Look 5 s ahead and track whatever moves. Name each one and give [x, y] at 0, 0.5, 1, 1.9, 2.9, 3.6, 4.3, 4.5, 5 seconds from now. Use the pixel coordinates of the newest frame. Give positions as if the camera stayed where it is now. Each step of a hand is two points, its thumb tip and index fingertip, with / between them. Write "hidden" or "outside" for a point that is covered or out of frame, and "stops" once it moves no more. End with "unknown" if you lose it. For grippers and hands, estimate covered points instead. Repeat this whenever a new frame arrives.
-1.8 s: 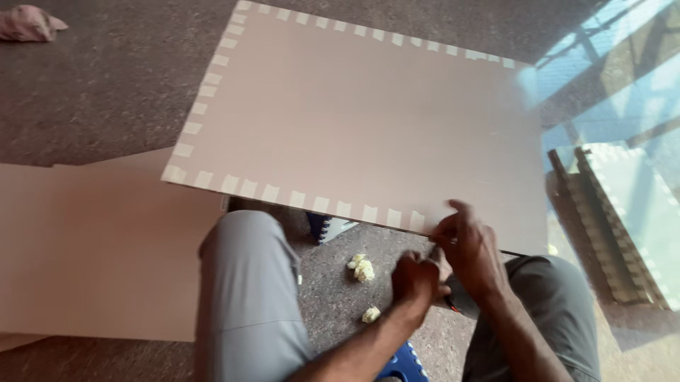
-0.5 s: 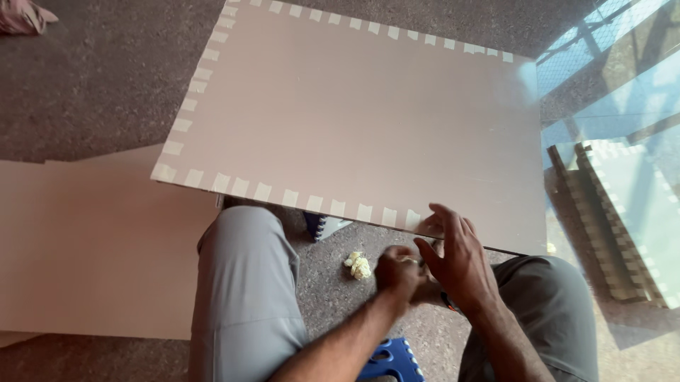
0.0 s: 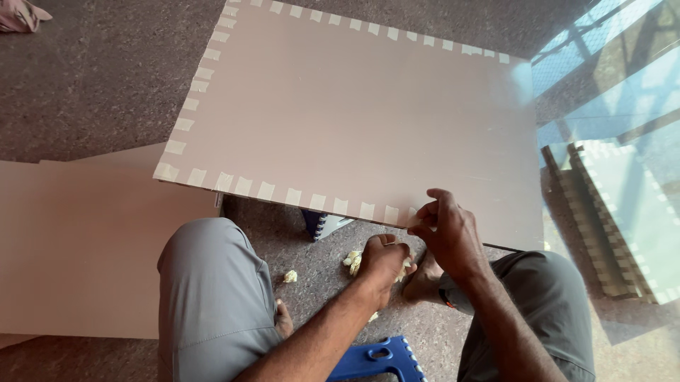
crumpled wad of masking tape: [405, 265] [411, 244] [404, 256] [396, 274] [402, 235] [358, 240] [380, 249] [390, 250] [388, 234]
left hand: [407, 255]/[399, 242] [410, 237]/[418, 237] [412, 228]/[421, 232] [392, 264]/[386, 254] [399, 229]/[403, 232] [352, 218]/[360, 217] [382, 238]/[387, 233] [394, 240]/[402, 236] [386, 233]/[389, 234]
right hand: [414, 227]/[429, 193] [430, 215]/[441, 184] [426, 237]/[439, 222] [397, 218]/[413, 184] [393, 272]/[400, 253] [374, 204]/[390, 177] [405, 207]/[406, 188] [408, 214]/[416, 200] [401, 237]/[413, 210]

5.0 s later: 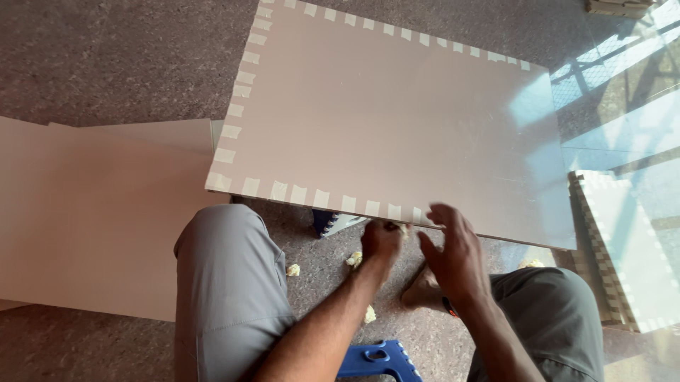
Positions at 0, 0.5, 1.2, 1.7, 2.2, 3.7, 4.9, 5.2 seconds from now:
crumpled wad of masking tape: [402, 233] [410, 267] [414, 246] [403, 241] [407, 246] [404, 255] [391, 256] [396, 261]
left hand: [400, 233]/[402, 234] [410, 264]/[405, 244] [415, 258]/[405, 236] [402, 256]/[388, 231] [410, 249]/[417, 232] [407, 232]/[405, 240] [393, 217]/[396, 233] [386, 212]/[401, 221]
right hand: [422, 236]/[436, 211] [414, 219]/[424, 195] [420, 218]/[416, 196] [411, 219]/[415, 189] [420, 211]/[422, 193] [414, 248]/[417, 240] [399, 216]/[416, 189] [405, 214]/[414, 189]

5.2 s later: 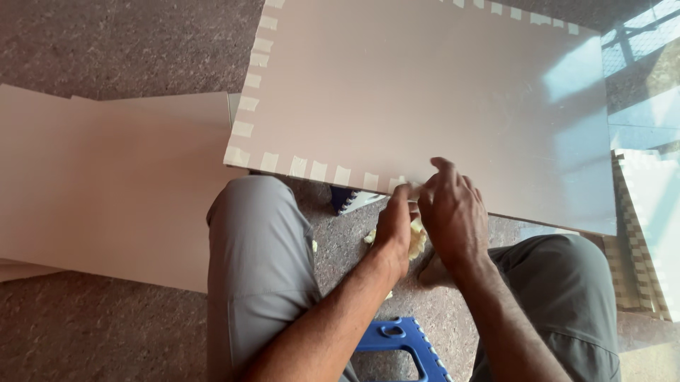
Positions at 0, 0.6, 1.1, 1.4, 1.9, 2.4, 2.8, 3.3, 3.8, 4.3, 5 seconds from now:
crumpled wad of masking tape: [415, 239] [414, 237] [414, 243] [414, 247] [415, 254] [412, 234] [418, 234] [426, 265] [404, 235] [402, 237] [390, 232]
left hand: [406, 188]/[422, 197] [416, 201]/[419, 219] [407, 201]/[411, 204] [404, 202]/[400, 206] [406, 236]/[403, 205] [406, 199]/[415, 206] [414, 194]/[424, 202] [429, 237]/[434, 243] [405, 214]/[401, 213] [406, 203]/[408, 212] [394, 207]/[398, 203]
right hand: [427, 191]/[438, 164] [424, 225]/[429, 202] [406, 201]/[433, 161] [415, 186]/[430, 158] [406, 186]/[434, 154] [413, 188]/[435, 156] [424, 188]/[463, 133] [412, 196]/[421, 133] [412, 190]/[430, 144] [414, 174]/[418, 163] [412, 197]/[425, 161]

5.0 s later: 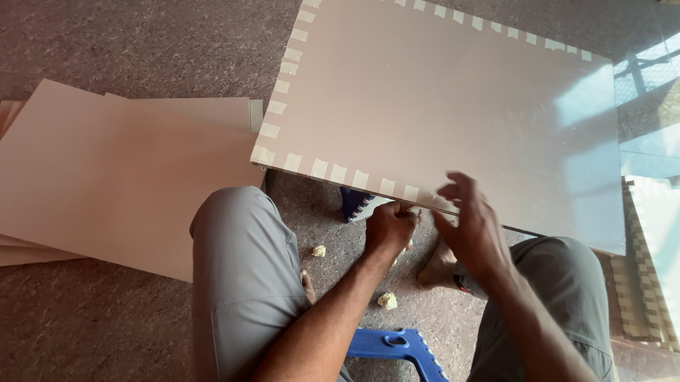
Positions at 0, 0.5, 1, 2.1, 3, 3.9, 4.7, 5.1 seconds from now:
crumpled wad of masking tape: [407, 244] [424, 259] [418, 250] [418, 249] [415, 246] [412, 238] [436, 249] [432, 255]
left hand: [413, 220]/[416, 216] [423, 236]/[432, 238] [414, 210]/[418, 236] [415, 223]/[411, 220] [413, 220]/[418, 222] [402, 193]/[413, 206] [428, 210]/[439, 227] [428, 216]/[436, 228]
right hand: [433, 211]/[448, 177] [431, 205]/[437, 184] [430, 206]/[438, 179] [439, 211]/[448, 194] [437, 209]/[436, 197] [421, 196]/[440, 173] [450, 196]/[454, 177] [437, 227]/[442, 212]

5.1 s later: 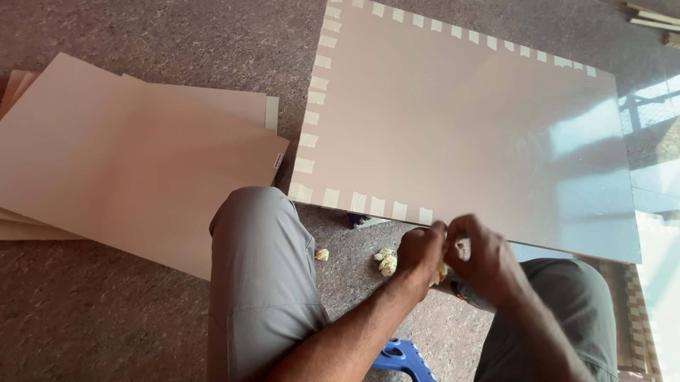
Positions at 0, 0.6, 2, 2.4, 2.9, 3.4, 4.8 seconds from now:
crumpled wad of masking tape: [439, 272] hidden [405, 261] [404, 258] [404, 255] [412, 256] [398, 218]
left hand: [438, 233]/[445, 246] [404, 238]/[403, 241] [409, 228]/[410, 230] [383, 223]/[388, 224] [395, 228]/[404, 231] [413, 215]/[418, 237] [383, 190]/[401, 203]
right hand: [447, 245]/[455, 230] [415, 226]/[435, 184] [417, 253]/[421, 238] [408, 224]/[423, 191] [412, 213]/[431, 191] [413, 210]/[423, 186] [417, 243]/[425, 218]

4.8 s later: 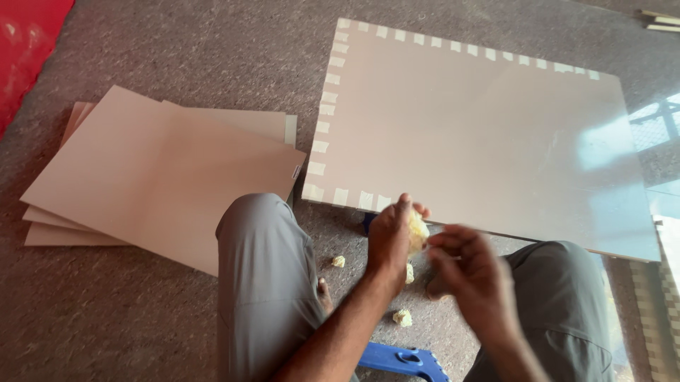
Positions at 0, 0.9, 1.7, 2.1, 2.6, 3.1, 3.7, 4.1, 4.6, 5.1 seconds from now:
crumpled wad of masking tape: [416, 230] [406, 247] [404, 244] [398, 251] [402, 250] [389, 243] [388, 239] [402, 248] [389, 230] [382, 242]
small strip of masking tape: hidden [407, 212] [398, 210] [403, 222] [408, 236] [407, 222] [404, 221] [419, 217] [413, 212] hidden
left hand: [401, 204]/[419, 215] [396, 226]/[401, 227] [395, 217]/[403, 227] [403, 235]/[403, 240] [408, 248]/[412, 244] [402, 232]/[398, 222] [401, 231]/[397, 230] [413, 225]/[417, 221] [404, 221]/[404, 227] [377, 234]/[374, 225]
right hand: [435, 253]/[442, 230] [406, 220]/[406, 184] [409, 203]/[399, 192] [415, 246]/[412, 232] [417, 240]/[417, 225] [419, 229]/[415, 220] [426, 227]/[420, 221] [442, 222]/[434, 214] [436, 226]/[430, 218] [392, 214]/[390, 185]

